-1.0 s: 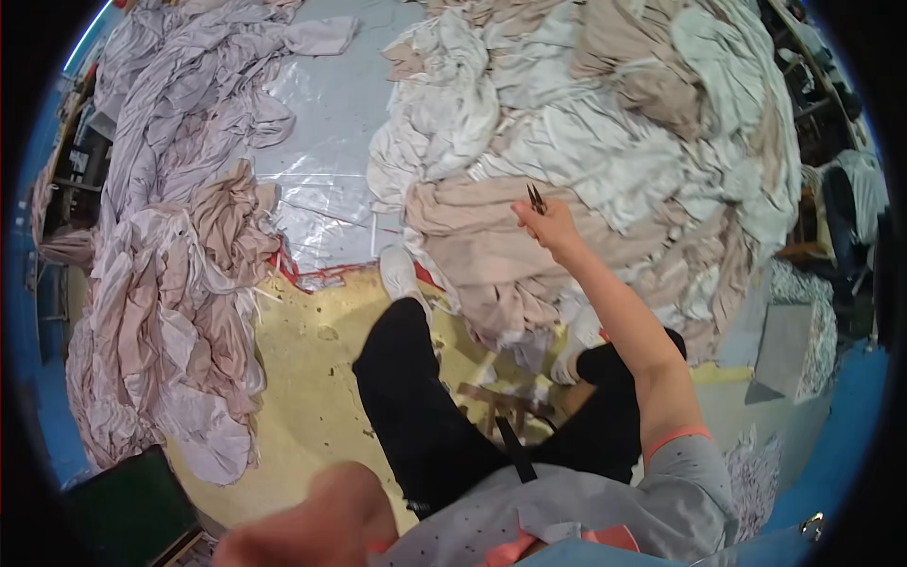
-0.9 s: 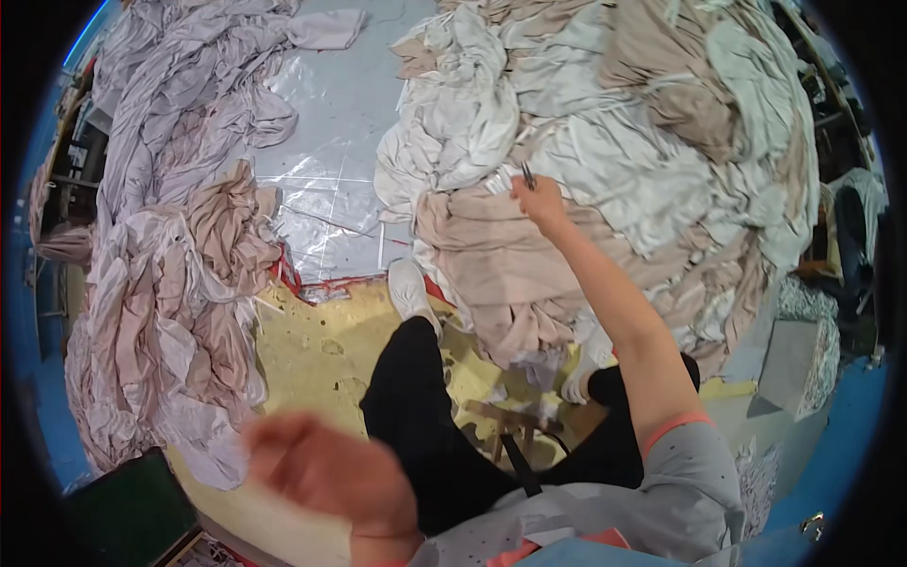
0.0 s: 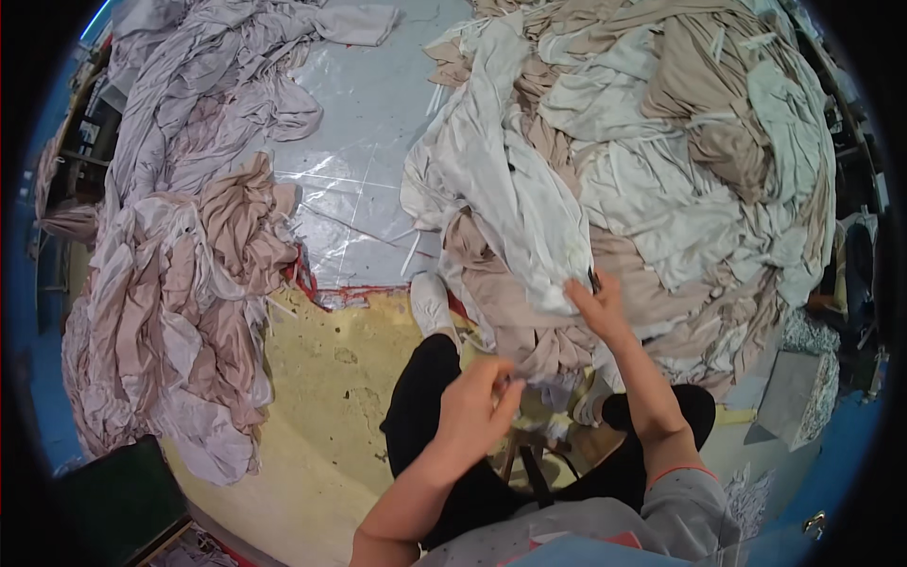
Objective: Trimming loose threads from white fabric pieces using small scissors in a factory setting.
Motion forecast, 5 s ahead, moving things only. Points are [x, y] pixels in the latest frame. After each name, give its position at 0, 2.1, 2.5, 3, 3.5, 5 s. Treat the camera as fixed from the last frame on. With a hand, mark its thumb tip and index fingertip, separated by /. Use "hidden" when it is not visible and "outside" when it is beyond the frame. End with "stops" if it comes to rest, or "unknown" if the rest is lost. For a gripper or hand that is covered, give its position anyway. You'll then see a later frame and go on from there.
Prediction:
small black thread snips: [594, 281] hidden hidden [705, 220] [731, 307] hidden
white and beige fabric piece: [503, 191] [651, 276] [622, 283] [571, 266] [624, 366] [597, 487]
left hand: [515, 386]/[508, 370] [441, 286]/[440, 270] [524, 300]/[521, 293] [564, 314]/[564, 313] [598, 302]/[592, 287] [466, 539]/[461, 524]
right hand: [572, 285]/[571, 283] [667, 329]/[669, 313] [642, 327]/[642, 318] [698, 225]/[714, 208] [696, 320]/[696, 317] [755, 400]/[754, 391]

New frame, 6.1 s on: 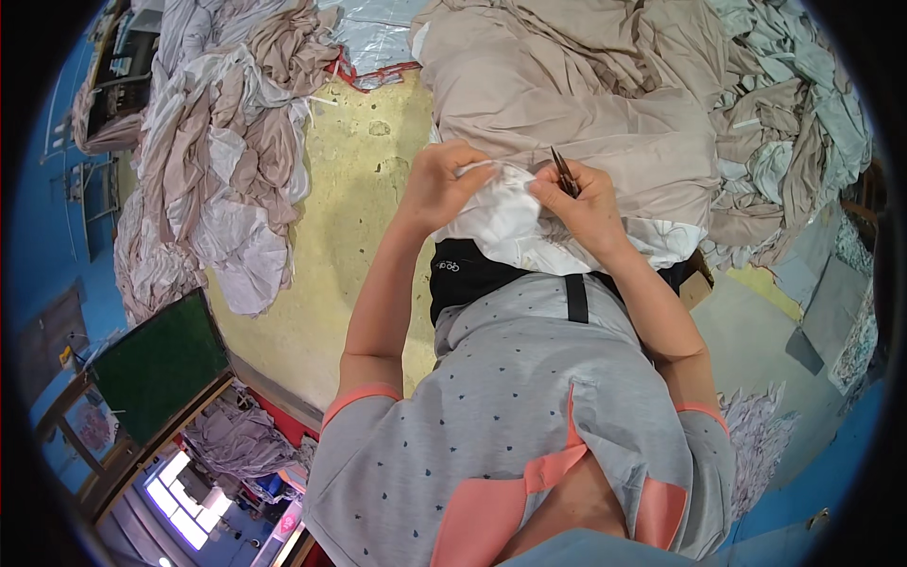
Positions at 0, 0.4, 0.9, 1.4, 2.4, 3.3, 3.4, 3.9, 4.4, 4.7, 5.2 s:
small black thread snips: [564, 174] [586, 195] [560, 186] [724, 218] hidden [524, 183] [531, 180] [555, 124] [504, 146] [627, 97] [641, 89]
white and beige fabric piece: [567, 128] [568, 133] [570, 140] [571, 143] [578, 140] [566, 123] [557, 119] [548, 111] [544, 105] [533, 103] [523, 92]
left hand: [487, 177]/[486, 167] [463, 165]/[460, 164] [452, 163]/[447, 162] [438, 158]/[435, 159] [418, 145]/[417, 151] [438, 161]/[434, 158] [438, 161]/[436, 160] [443, 156]/[447, 159] [444, 164]/[445, 163] [407, 182]/[400, 178] [374, 153]/[377, 149]
right hand: [536, 188]/[541, 191] [582, 200]/[590, 188] [551, 195]/[563, 190] [691, 219]/[693, 239] [719, 345]/[718, 350] [503, 207]/[505, 190] [506, 197]/[510, 188] [537, 139]/[549, 136] [487, 162]/[494, 150] [595, 123]/[597, 119] [615, 109]/[618, 109]

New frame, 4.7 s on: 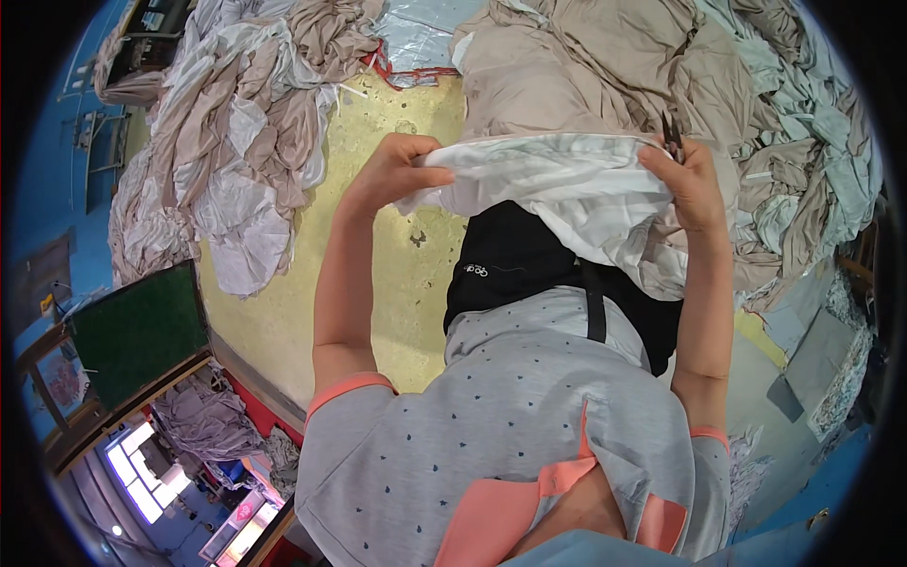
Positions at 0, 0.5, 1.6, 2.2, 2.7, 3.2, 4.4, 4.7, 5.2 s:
small black thread snips: [672, 137] [680, 132] [662, 220] [633, 230] [624, 243] [623, 228] [660, 206] [639, 219] [654, 224]
white and beige fabric piece: [588, 128] [576, 116] [579, 125] [601, 148] [610, 148] [615, 151] [610, 160] stops
left hand: [450, 180]/[443, 176] [419, 146]/[421, 143] [362, 167]/[361, 161] [521, 237]/[526, 236] [589, 220]/[592, 216] [589, 222]/[587, 217] [587, 220]/[592, 220] [586, 222]/[591, 221] [601, 220]/[596, 217]
right hand: [640, 156]/[641, 153] [654, 147]/[656, 147] [661, 215]/[649, 199] [636, 227]/[628, 215] [625, 236]/[625, 224] [606, 224]/[608, 212] [634, 212]/[640, 212] [630, 210]/[638, 211] [638, 220]/[645, 218]

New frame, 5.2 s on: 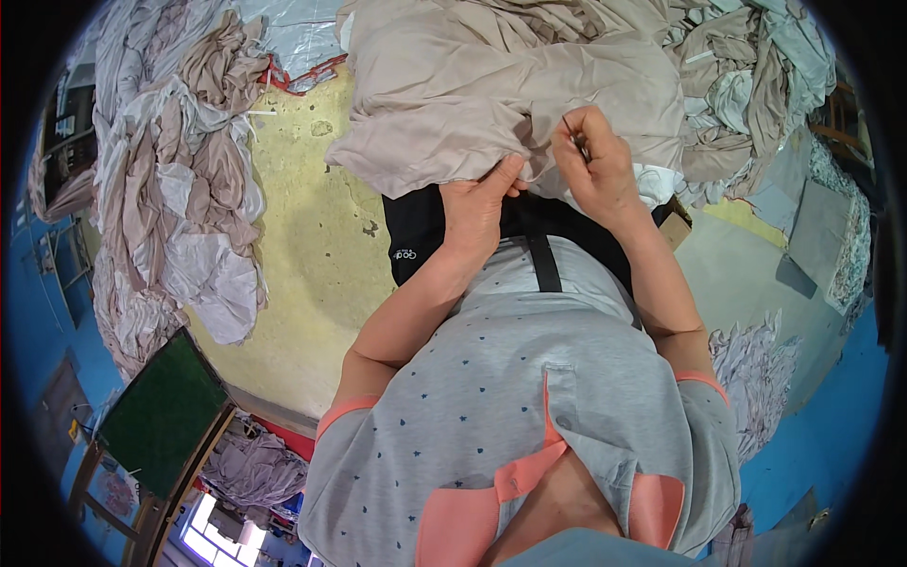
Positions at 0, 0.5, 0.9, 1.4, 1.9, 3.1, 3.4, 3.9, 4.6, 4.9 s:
small black thread snips: [578, 142] [549, 171] [538, 165] [532, 165] [562, 156] [542, 191] stops
left hand: [516, 158]/[510, 155] [508, 157]/[505, 156] [506, 157]/[504, 156] [508, 159]/[507, 160] [502, 158]/[504, 158] [511, 181]/[515, 171] [511, 184]/[515, 182] [483, 171]/[493, 174] [507, 174]/[512, 180] [508, 174]/[515, 178]
right hand: [558, 144]/[564, 138] [552, 181]/[548, 157] [539, 177]/[537, 153] [535, 175]/[534, 153] [551, 166]/[553, 143] [539, 204]/[550, 179] stops

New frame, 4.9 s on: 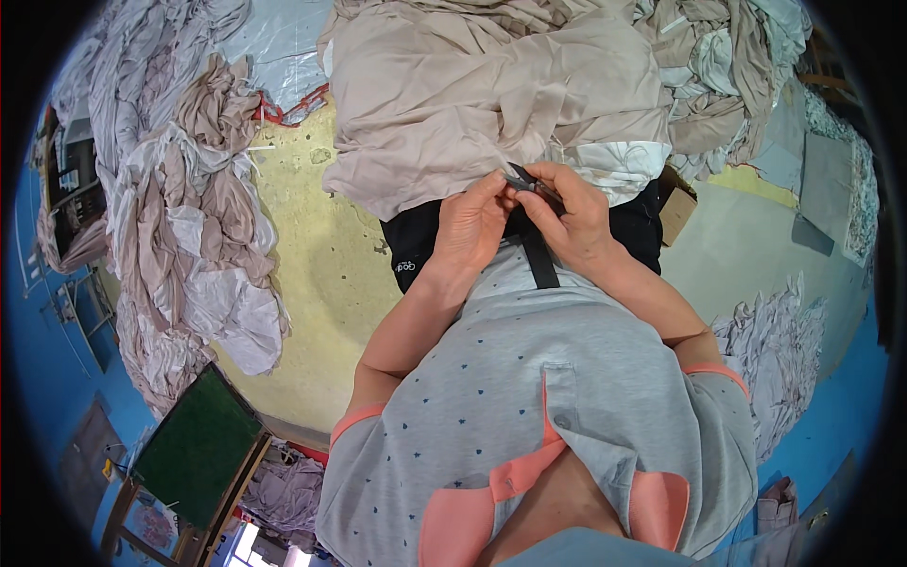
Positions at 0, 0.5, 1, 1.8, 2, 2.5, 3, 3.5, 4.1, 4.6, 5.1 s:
small black thread snips: [527, 180] [528, 179] [532, 179] [529, 167] [520, 171] [520, 170] [525, 170] [522, 170] [519, 167] [509, 161] [490, 181]
left hand: [493, 173]/[501, 176] [496, 171]/[506, 174] [499, 168]/[506, 173] [498, 173]/[501, 170] [497, 175]/[495, 168] [497, 179]/[490, 171] [497, 179]/[491, 172] [498, 179]/[492, 174] [495, 181]/[493, 177] [466, 159]/[473, 155] [481, 174]/[491, 178]
right hand: [528, 194]/[530, 170] [532, 192]/[533, 169] [533, 190]/[534, 170] [530, 183]/[531, 160] [523, 186]/[524, 160] [522, 185]/[525, 157] [528, 185]/[528, 157] [525, 185]/[525, 154] [523, 181]/[522, 153] [504, 178]/[505, 155] [496, 179]/[505, 168]

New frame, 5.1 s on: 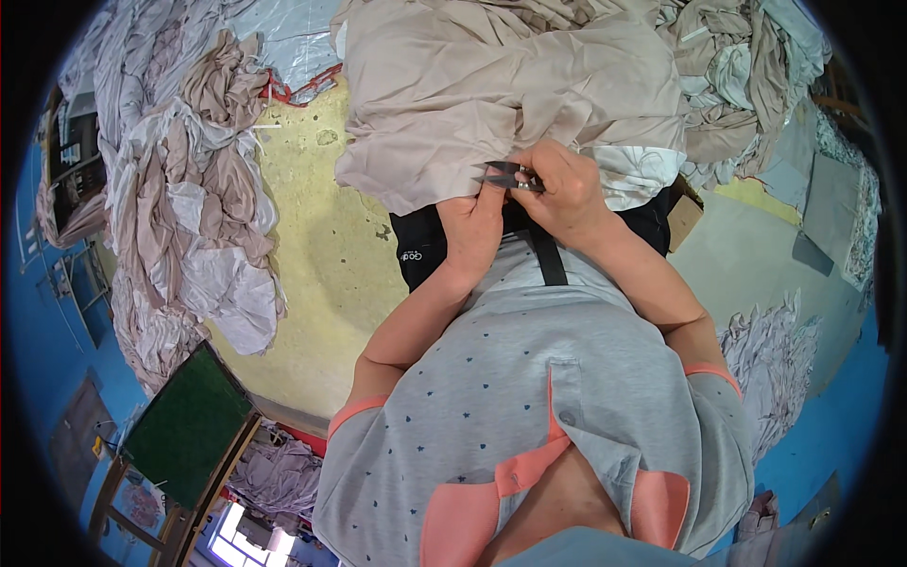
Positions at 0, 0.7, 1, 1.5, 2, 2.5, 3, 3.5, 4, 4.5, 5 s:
small black thread snips: [506, 176] [538, 161] [538, 158] [534, 166] [528, 166] [531, 162] [545, 168] [577, 159] [609, 141] [500, 189] [497, 149]
white and beige fabric piece: [510, 95] [512, 95] [510, 97] [510, 97] [511, 96] [513, 98] [517, 98] [489, 100] [479, 94] [473, 102] [481, 108]
left hand: [498, 168]/[507, 173] [503, 166]/[512, 165] [507, 164]/[512, 167] [503, 163]/[507, 163] [503, 166]/[508, 163] [505, 166]/[512, 163] [501, 164]/[505, 162] [499, 173]/[511, 177] [364, 192]/[369, 169] [411, 200]/[408, 190] [445, 205]/[438, 196]
right hand: [512, 175]/[522, 164] [527, 164]/[536, 156] [533, 162]/[543, 149] [543, 179]/[537, 145] [536, 178]/[528, 146] [542, 174]/[532, 145] [542, 181]/[537, 146] [564, 168]/[560, 146] [589, 144]/[585, 129] [485, 192]/[477, 172] [475, 170]/[483, 165]

